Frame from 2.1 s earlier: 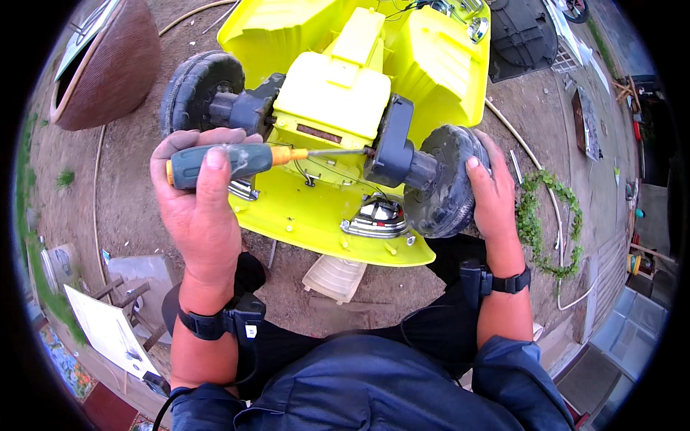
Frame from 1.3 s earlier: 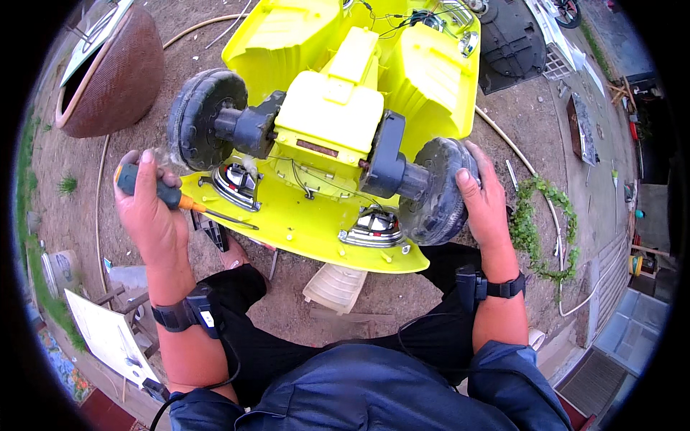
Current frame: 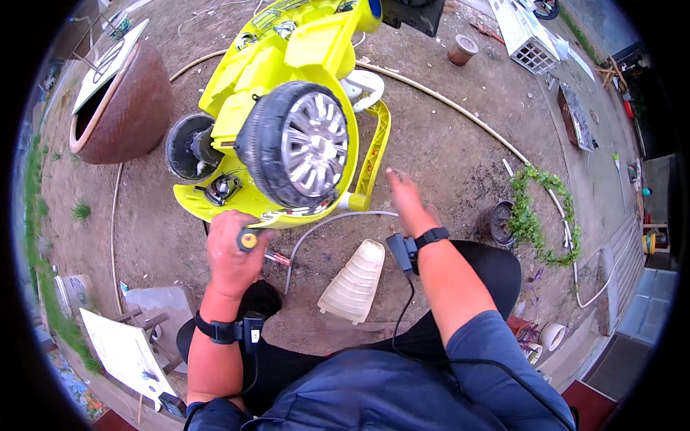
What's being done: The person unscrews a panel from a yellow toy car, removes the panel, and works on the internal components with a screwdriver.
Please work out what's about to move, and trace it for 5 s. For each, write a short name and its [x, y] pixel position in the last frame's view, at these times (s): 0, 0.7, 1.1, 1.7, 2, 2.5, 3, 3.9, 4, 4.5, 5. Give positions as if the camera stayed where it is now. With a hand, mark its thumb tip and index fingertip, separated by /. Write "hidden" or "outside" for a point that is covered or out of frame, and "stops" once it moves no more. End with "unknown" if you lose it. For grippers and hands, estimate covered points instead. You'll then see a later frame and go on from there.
yellow ride-on toy car: [286, 119] [232, 105] [211, 107] [281, 79] [313, 116] [292, 106] [286, 116] [265, 136] [260, 137] [251, 137] [248, 135]
screwdriver with gray and orange handle: [248, 239] [164, 198] [166, 200] [258, 195] [262, 213] [271, 227] [247, 209] [191, 211] [175, 200] [170, 198] [169, 197]
left hand: [266, 235]/[251, 225] [165, 180]/[159, 177] [153, 176]/[150, 175] [240, 162]/[244, 162] [256, 180]/[259, 181] [248, 183]/[263, 181] [231, 163]/[235, 156] [192, 168]/[194, 165] [183, 167]/[186, 164] [178, 165]/[180, 164] [177, 167]/[178, 164]
right hand: [386, 169]/[391, 170] [316, 123]/[313, 130] [297, 84]/[296, 93] [361, 8]/[364, 24] [300, 70]/[322, 77] [324, 156]/[334, 132] [307, 191]/[318, 175] [316, 216]/[325, 186] [302, 228]/[313, 200] [319, 208]/[310, 188] [310, 210]/[307, 180]

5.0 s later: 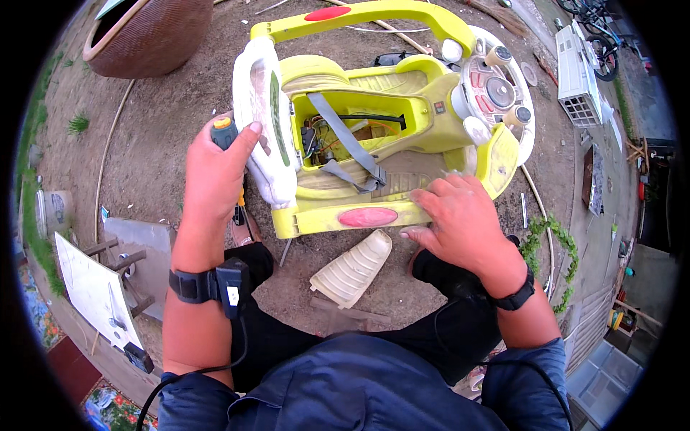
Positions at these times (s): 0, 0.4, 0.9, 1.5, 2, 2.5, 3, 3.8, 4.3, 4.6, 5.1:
yellow ride-on toy car: [377, 124] [368, 112] [376, 113] [378, 108] [362, 107] [354, 108] [356, 108] [360, 109] [352, 111] [343, 120] [369, 138]
screwdriver with gray and orange handle: [231, 162] [232, 162] [220, 161] [218, 154] [224, 154] [226, 157] [226, 157] [225, 154] [231, 159] [258, 179] [204, 182]
left hand: [257, 125]/[252, 118] [265, 144]/[259, 131] [248, 144]/[236, 131] [249, 143]/[236, 129] [260, 146]/[248, 131] [268, 151]/[254, 135] [266, 153]/[254, 135] [265, 150]/[251, 135] [274, 152]/[262, 133] [293, 174]/[269, 146] [251, 166]/[215, 145]
right hand: [414, 231]/[421, 199] [409, 234]/[409, 198] [389, 237]/[394, 219] [383, 232]/[402, 219] [399, 249]/[392, 209] [394, 243]/[400, 212] [399, 246]/[399, 212] unknown

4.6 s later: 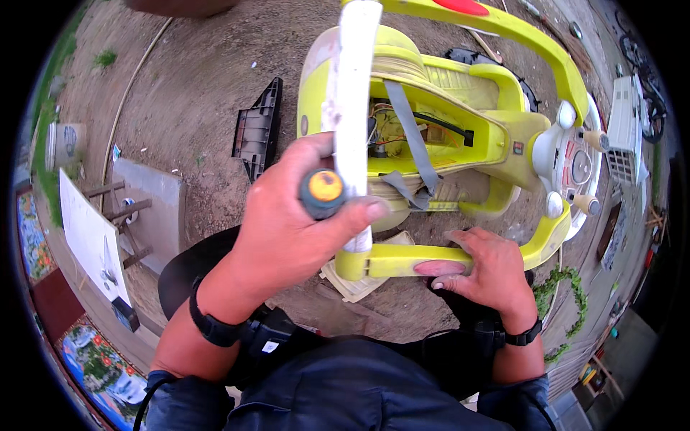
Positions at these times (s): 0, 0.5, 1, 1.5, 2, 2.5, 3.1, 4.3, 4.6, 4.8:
yellow ride-on toy car: [437, 140] [456, 169] [473, 189] [470, 153] [461, 138] [461, 133] [457, 132] hidden hidden [455, 131]
screwdriver with gray and orange handle: [322, 194] [255, 203] [406, 276] [437, 146] [426, 131] [432, 121] [417, 125] [419, 132] stops
left hand: [374, 204]/[342, 149] [331, 196]/[278, 149] [456, 357]/[485, 344] [338, 90]/[295, 43] [345, 93]/[307, 52] [350, 95]/[310, 51] [349, 98]/[313, 53] unknown
right hand: [440, 282]/[452, 242] [432, 264]/[450, 232] [482, 269]/[431, 261] [452, 164]/[443, 148] [444, 141]/[432, 131] [454, 128]/[448, 124] [435, 138]/[421, 128] [432, 141]/[422, 133] stops

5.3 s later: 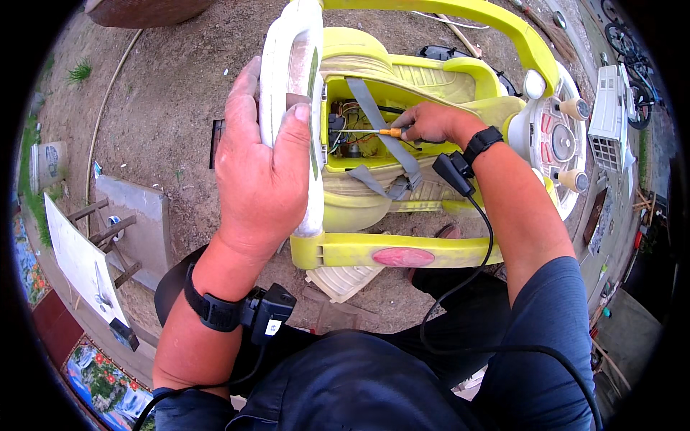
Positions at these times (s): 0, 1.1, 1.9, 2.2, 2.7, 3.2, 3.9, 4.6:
right hand: [407, 141]/[393, 130] [420, 144]/[416, 135] [422, 137]/[419, 131] [424, 141]/[422, 138] [424, 144]/[421, 138] [421, 143]/[420, 136] [420, 141]/[418, 129] [419, 141]/[418, 131]

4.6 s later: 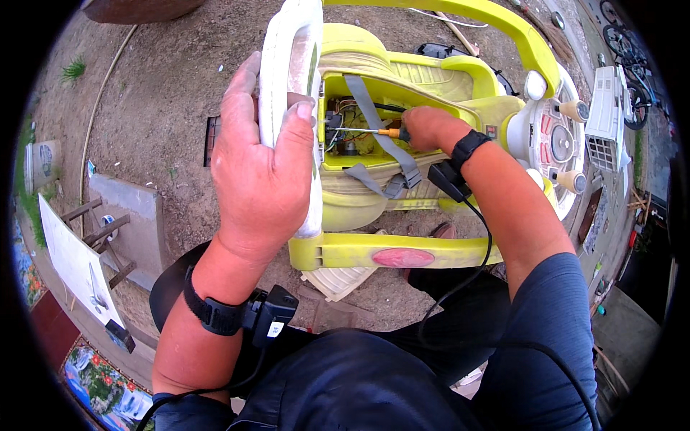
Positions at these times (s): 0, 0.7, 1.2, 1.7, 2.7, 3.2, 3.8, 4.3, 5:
yellow ride-on toy car: [418, 133] [419, 133] [419, 133] [419, 133] [419, 132] [419, 131] [428, 134] [425, 125] [412, 116]
screwdriver with gray and orange handle: [389, 133] [390, 128] [389, 129] [390, 127] [391, 124] [397, 121] [347, 119] [242, 165] [242, 122]
right hand: [416, 139]/[415, 129] [416, 137]/[413, 125] [414, 138]/[410, 123] [410, 132]/[411, 121] [412, 133]/[413, 120] [420, 127]/[418, 109] [393, 173]/[372, 143] [348, 129]/[349, 124] unknown

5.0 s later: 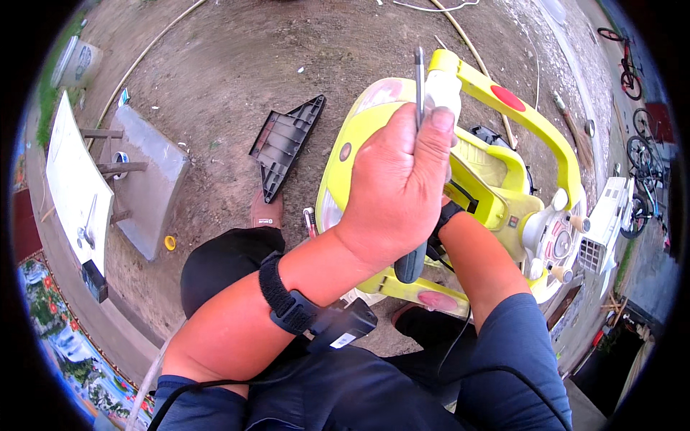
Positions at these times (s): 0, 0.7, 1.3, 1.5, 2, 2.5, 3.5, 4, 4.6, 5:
screwdriver with gray and orange handle: [416, 172] [421, 174] [423, 173] [421, 172] [418, 175] [408, 187] [409, 202] [414, 190] stops
black control box with wires: hidden hidden hidden hidden hidden hidden [385, 176] [390, 184] [392, 184] [401, 191]
left hand: [441, 112]/[450, 142] [448, 121]/[448, 104] [450, 121]/[449, 104] [448, 122]/[448, 103] [447, 117]/[449, 137] [439, 105]/[444, 137] [413, 100]/[421, 137] [456, 138]/[436, 143] stops

